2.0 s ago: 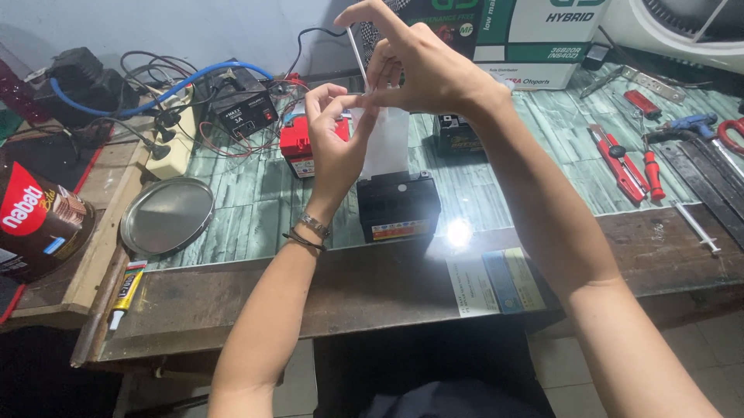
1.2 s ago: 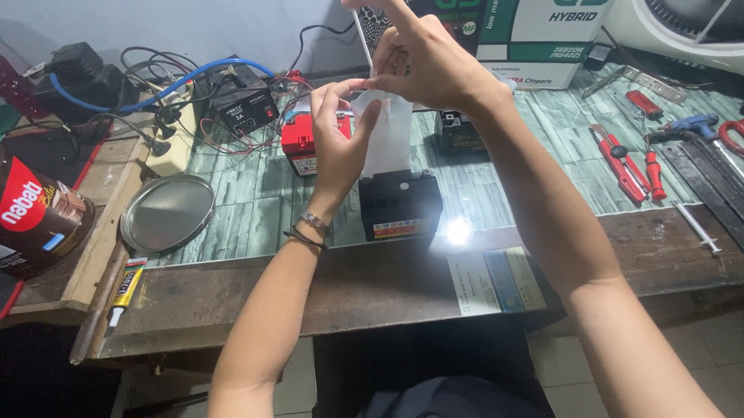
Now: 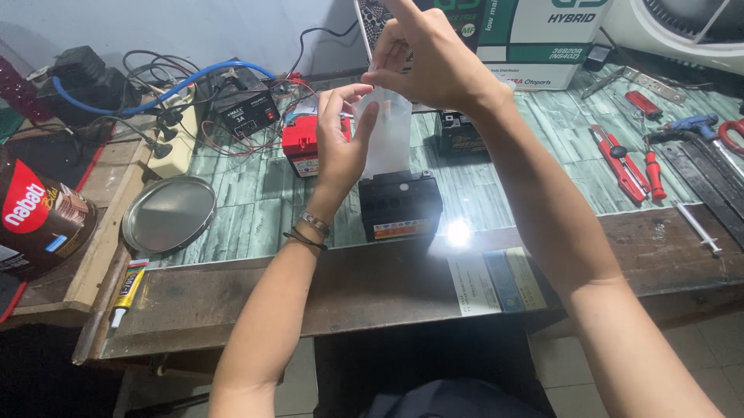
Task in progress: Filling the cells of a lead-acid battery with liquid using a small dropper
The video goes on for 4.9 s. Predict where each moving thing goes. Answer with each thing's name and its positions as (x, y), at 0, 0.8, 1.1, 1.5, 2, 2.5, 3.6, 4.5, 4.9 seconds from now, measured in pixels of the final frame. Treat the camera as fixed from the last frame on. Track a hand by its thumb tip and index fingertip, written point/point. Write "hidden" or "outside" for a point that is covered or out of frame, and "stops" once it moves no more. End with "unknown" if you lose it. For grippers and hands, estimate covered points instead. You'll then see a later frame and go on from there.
thin clear syringe dropper with white plunger: (371, 60) (372, 60) (374, 62) (380, 58) (467, 40) (454, 108) (430, 141) (439, 141) (437, 143)
left hand: (375, 103)/(372, 92) (375, 104)/(373, 92) (375, 104)/(374, 92) (371, 103)/(373, 94) (353, 103)/(367, 94) stops
right hand: (367, 80)/(365, 4) (374, 78)/outside (373, 77)/outside (370, 61)/(389, 46) (456, 35)/outside (436, 127)/(484, 29) (423, 164)/(426, 77) (427, 160)/(448, 75) (428, 165)/(446, 80)

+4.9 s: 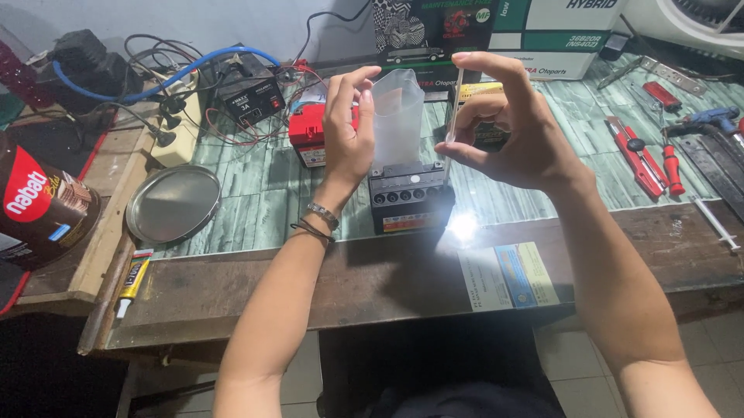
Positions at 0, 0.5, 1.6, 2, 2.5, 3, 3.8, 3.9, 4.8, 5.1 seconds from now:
thin clear syringe dropper with white plunger: (451, 132) (451, 136) (449, 144) (447, 145) (446, 148) (495, 65) (406, 83) (404, 87) (395, 94) (383, 97)
left hand: (364, 92)/(379, 72) (364, 91)/(380, 72) (364, 91)/(380, 73) (364, 91)/(380, 72) (365, 90)/(381, 73) (365, 90)/(378, 71) (387, 98)/(381, 84) (393, 100)/(383, 84) (401, 100)/(388, 100) (398, 108)/(382, 109)
right hand: (440, 156)/(462, 65) (439, 159)/(461, 71) (439, 157)/(451, 108) (438, 159)/(456, 131) (434, 154)/(452, 142) (496, 45)/(529, 27) (385, 78)/(403, 68) (385, 81)/(398, 78) (372, 96)/(395, 92) (368, 99)/(391, 88)

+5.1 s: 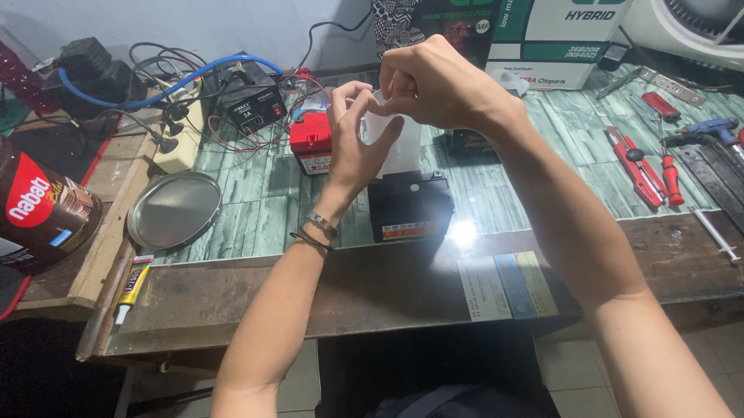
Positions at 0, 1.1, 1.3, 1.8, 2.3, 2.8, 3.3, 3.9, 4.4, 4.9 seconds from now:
thin clear syringe dropper with white plunger: (385, 107) (395, 103) (400, 102) (396, 102) (395, 99) (396, 101) (394, 99) stops
right hand: (370, 109)/(393, 99) (384, 87)/(393, 68) (386, 83)/(392, 61) (387, 81)/(395, 52) (383, 66)/(394, 46) (388, 63)/(395, 43) (384, 64)/(388, 45) (380, 63)/(388, 46) (383, 118)/(376, 65) (387, 124)/(372, 75)

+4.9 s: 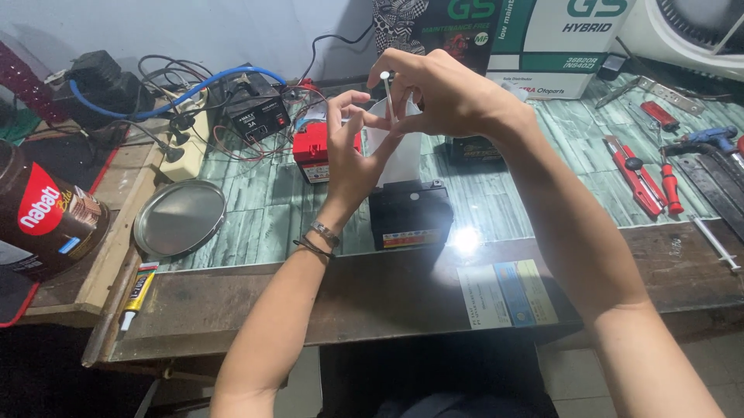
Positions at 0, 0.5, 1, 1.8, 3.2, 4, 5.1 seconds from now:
thin clear syringe dropper with white plunger: (391, 113) (393, 108) (382, 103) (434, 37) (450, 135) (443, 143) (412, 172)
left hand: (403, 129)/(386, 125) (403, 130)/(391, 118) (397, 122)/(389, 122) (355, 111)/(362, 105) (369, 112)/(366, 107) stops
right hand: (388, 135)/(374, 87) (389, 126)/(377, 72) (379, 121)/(364, 55) (423, 42)/(450, 7) (432, 149)/(498, 68) (425, 165)/(472, 80) (404, 194)/(429, 123)

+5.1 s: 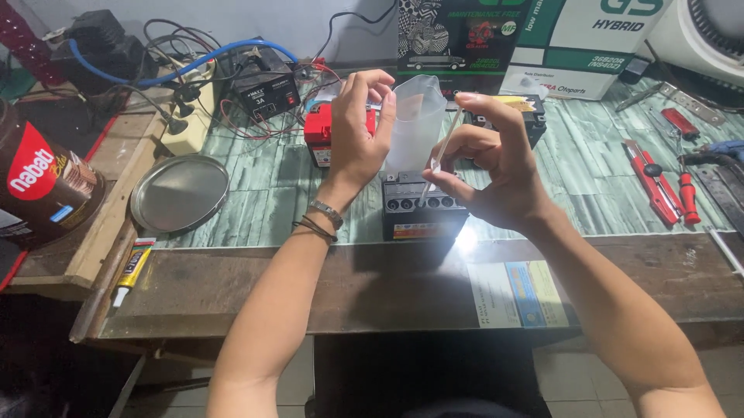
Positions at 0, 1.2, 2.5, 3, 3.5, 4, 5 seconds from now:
thin clear syringe dropper with white plunger: (437, 159) (439, 158) (432, 167) (429, 165) (456, 144) (474, 36) (421, 85)
left hand: (389, 94)/(391, 86) (395, 95)/(401, 87) (395, 93)/(401, 83) (397, 93)/(401, 84) (395, 91)/(397, 81) (393, 95)/(393, 83) (407, 99)/(398, 85)
right hand: (424, 182)/(462, 106) (426, 173)/(458, 100) (424, 168)/(427, 153) (420, 169)/(421, 151) (446, 145)/(457, 114) (477, 8)/outside (399, 81)/(413, 69)

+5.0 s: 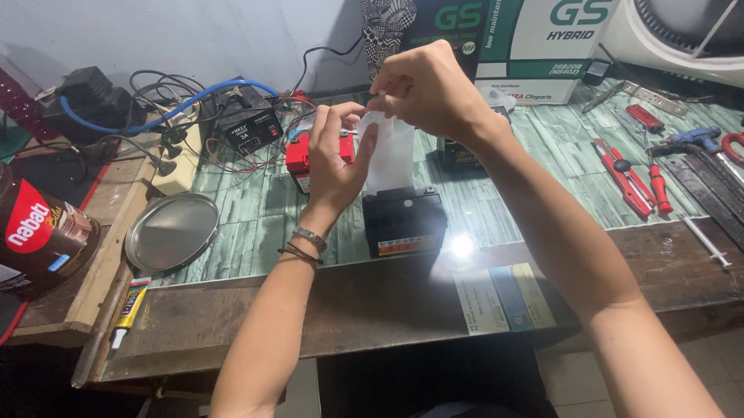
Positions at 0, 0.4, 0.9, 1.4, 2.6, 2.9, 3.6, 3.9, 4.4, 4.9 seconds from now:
thin clear syringe dropper with white plunger: (387, 111) (390, 115) (380, 120) (375, 119) (380, 112) (379, 110) (382, 109) (365, 102) stops
left hand: (374, 126)/(365, 113) (388, 130)/(372, 113) (387, 130)/(375, 129) (386, 140)/(374, 142) (387, 143)/(379, 137) (386, 143)/(378, 136) (388, 132)/(381, 133) (378, 124)/(371, 123) (376, 123)/(369, 122) (377, 124)/(369, 116)
right hand: (367, 109)/(378, 98) (372, 111)/(375, 111) (361, 127)/(379, 122) (361, 129)/(374, 114) (377, 87)/(373, 67) (375, 82)/(372, 63) (364, 71)/(374, 48) (356, 129)/(349, 50) (365, 130)/(348, 50) (359, 122)/(347, 46)

